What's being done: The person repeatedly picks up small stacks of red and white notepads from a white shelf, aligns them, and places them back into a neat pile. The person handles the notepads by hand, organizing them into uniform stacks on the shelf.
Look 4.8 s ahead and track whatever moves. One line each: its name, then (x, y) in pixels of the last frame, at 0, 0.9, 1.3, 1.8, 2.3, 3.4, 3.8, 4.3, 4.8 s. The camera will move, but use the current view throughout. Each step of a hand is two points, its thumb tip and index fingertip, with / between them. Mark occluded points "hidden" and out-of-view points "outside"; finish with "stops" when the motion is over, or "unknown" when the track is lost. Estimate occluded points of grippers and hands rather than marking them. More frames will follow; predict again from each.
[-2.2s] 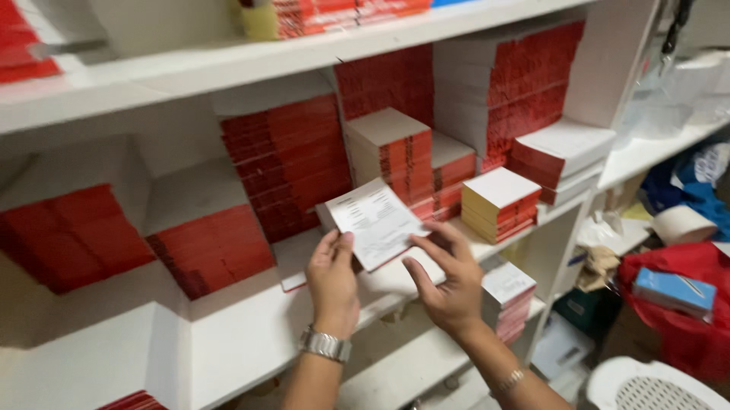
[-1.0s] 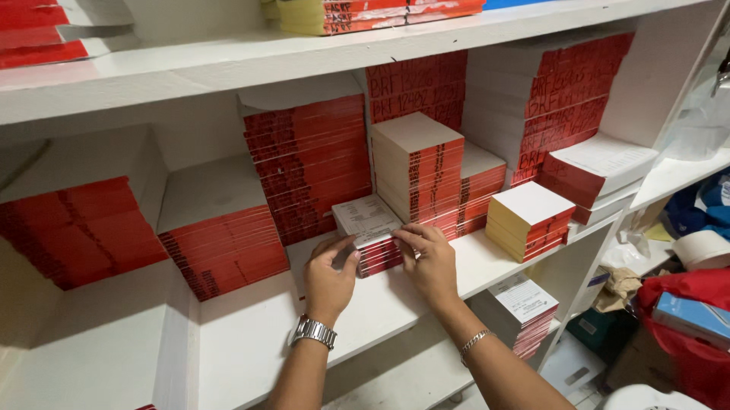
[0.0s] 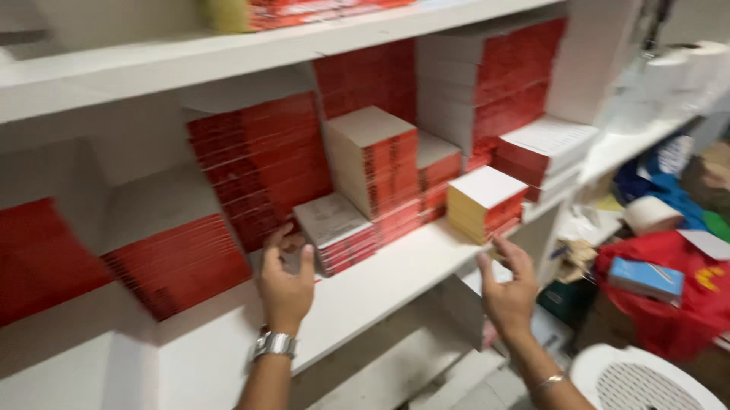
printed white notepad with red spine: (477, 279) (496, 276) (510, 289) (488, 260) (337, 214) (327, 215) stops
left hand: (307, 247)/(290, 227) (492, 317)/(485, 301) (481, 296)/(485, 298) (468, 269)/(449, 234) (325, 224)/(304, 219) (326, 243)/(319, 231) (327, 244)/(319, 233) (308, 245)/(301, 231) (426, 280)/(435, 266)
right hand: (481, 255)/(494, 236) (493, 305)/(535, 275) (503, 319)/(563, 284) (530, 302)/(544, 278) (373, 233)/(380, 210) (360, 232)/(358, 224) (362, 232)/(357, 225) (401, 236)/(407, 214) (502, 304)/(541, 271)

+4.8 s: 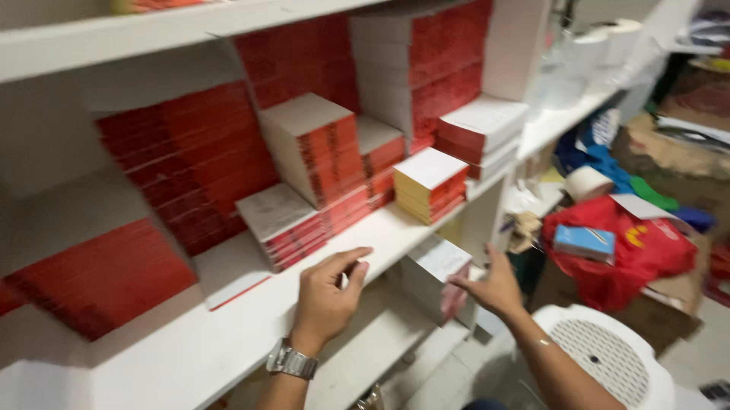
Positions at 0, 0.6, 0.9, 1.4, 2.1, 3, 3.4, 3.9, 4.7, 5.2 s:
printed white notepad with red spine: (439, 257) (448, 256) (479, 279) (471, 249) (260, 198) (267, 205) (268, 206) (275, 207) stops
left hand: (364, 265)/(372, 251) (438, 305)/(438, 291) (440, 287)/(450, 283) (445, 277)/(441, 249) (247, 213)/(231, 202) (261, 239)/(255, 225) (261, 240)/(256, 228) (277, 237)/(275, 222) (454, 314)/(453, 291) (430, 281)/(424, 270)
right hand: (450, 280)/(485, 245) (445, 286)/(477, 257) (460, 296)/(501, 262) (515, 286)/(529, 270) (301, 214)/(297, 203) (303, 217)/(299, 212) (304, 217)/(298, 214) (423, 218)/(414, 206) (439, 293)/(482, 252) (450, 289)/(483, 251)

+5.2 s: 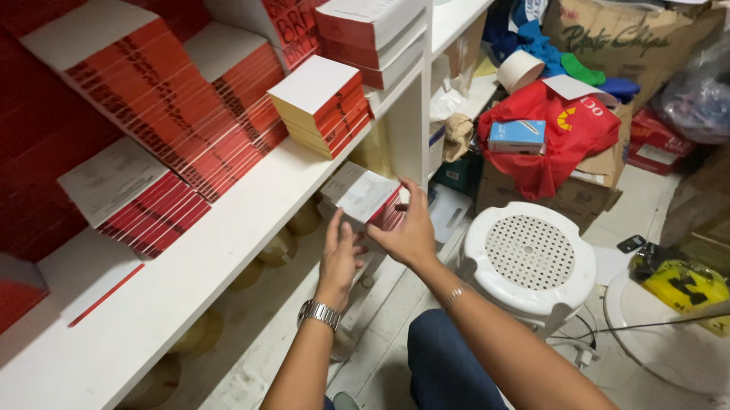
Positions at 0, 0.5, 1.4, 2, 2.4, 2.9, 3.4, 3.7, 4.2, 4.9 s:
printed white notepad with red spine: (368, 197) (386, 196) (66, 172) (95, 182) (84, 182) (88, 184) (79, 183) (77, 185) (89, 184) (89, 184)
printed white notepad with red spine: (341, 182) (341, 182) (341, 182) (341, 182) (341, 182) (341, 182) (341, 182) (341, 182) (341, 182) (359, 196)
left hand: (344, 225)/(340, 210) (364, 240)/(364, 199) (63, 233)/outside (68, 246)/(74, 233) (66, 246)/(73, 239) (72, 241)/(69, 225) (70, 245)/(69, 233) (63, 246)/(67, 238) (126, 254)/(122, 237) (345, 265)/(344, 247)
right hand: (368, 229)/(400, 177) (404, 232)/(417, 204) (97, 192)/(120, 143) (140, 197)/(143, 177) (150, 187)/(140, 174) (164, 187)/(144, 179) (154, 187)/(144, 178) (153, 187)/(145, 177) (303, 186)/(293, 176) (355, 230)/(393, 186)

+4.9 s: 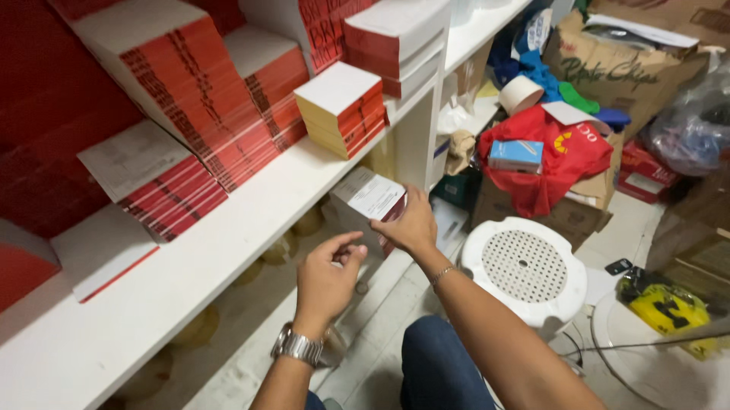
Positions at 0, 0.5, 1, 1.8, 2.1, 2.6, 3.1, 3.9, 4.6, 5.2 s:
printed white notepad with red spine: (370, 194) (402, 226) (362, 191) (122, 152) (120, 152) (128, 152) (134, 154) stops
blank white notepad with red spine: hidden (368, 198) (368, 198) (368, 198) (368, 198) (368, 198) (368, 198) (368, 192) (390, 225) (185, 157)
left hand: (361, 251)/(361, 234) (383, 234)/(385, 224) (345, 224)/(337, 189) (121, 197)/(102, 181) (123, 206)/(114, 188) (121, 208)/(116, 192) (110, 220)/(91, 196) (369, 246)/(371, 232) (360, 234)/(373, 229) (146, 207)/(128, 194)
right hand: (366, 224)/(403, 186) (388, 254)/(435, 209) (430, 223)/(435, 208) (170, 157)/(167, 149) (172, 160)/(169, 154) (173, 161)/(169, 156) (241, 159)/(224, 144) (362, 223)/(402, 189) (373, 257)/(422, 205) (230, 204)/(227, 176)

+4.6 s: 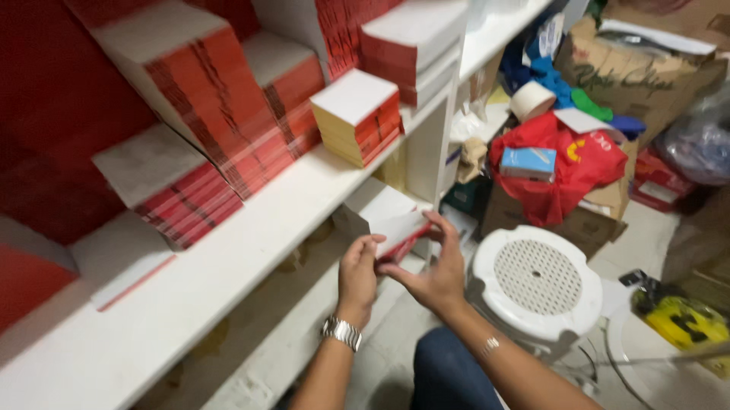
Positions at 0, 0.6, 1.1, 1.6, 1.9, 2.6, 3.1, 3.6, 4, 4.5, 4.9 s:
blank white notepad with red spine: (399, 233) (189, 170) (112, 155) (116, 162) (126, 163) (139, 162) stops
blank white notepad with red spine: (375, 202) (375, 202) (375, 202) (375, 202) (375, 202) (375, 202) (375, 202) (375, 202) (384, 216) (381, 223) (396, 239)
left hand: (369, 243)/(382, 237) (153, 221)/(135, 208) (109, 206)/(95, 175) (101, 222)/(105, 204) (108, 218)/(110, 201) (123, 221)/(112, 213) (313, 245)/(320, 231) (391, 274)/(392, 264) (370, 231)/(362, 221) (365, 239)/(356, 230) (372, 240)/(366, 243)
right hand: (382, 267)/(432, 213) (238, 217)/(235, 189) (147, 165)/(132, 154) (146, 184)/(141, 172) (164, 179)/(151, 172) (221, 173)/(195, 152) (399, 201)/(427, 170) (385, 240)/(414, 202) (387, 237)/(413, 208) (410, 221)/(412, 219) (425, 220)/(417, 226)

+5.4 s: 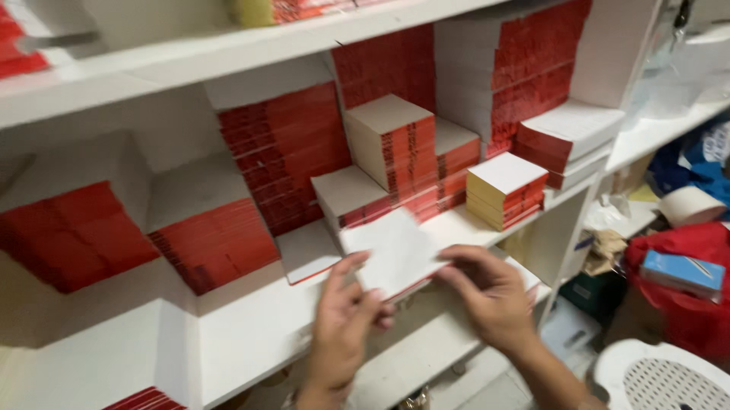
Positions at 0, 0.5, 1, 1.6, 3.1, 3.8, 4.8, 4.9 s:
blank white notepad with red spine: (391, 253) (295, 247) (304, 250) (301, 246) (299, 249) (298, 250) (316, 252) (316, 252)
left hand: (380, 292)/(368, 256) (272, 267)/(278, 266) (292, 274)/(296, 274) (285, 283)/(289, 272) (288, 283)/(294, 275) (287, 284)/(291, 274) (457, 329)/(458, 315) (467, 333)/(468, 322)
right hand: (440, 272)/(440, 257) (322, 257)/(322, 250) (338, 261)/(339, 259) (331, 261)/(328, 264) (337, 266)/(333, 262) (335, 267)/(335, 263) (495, 300)/(534, 275) (500, 301)/(536, 278)

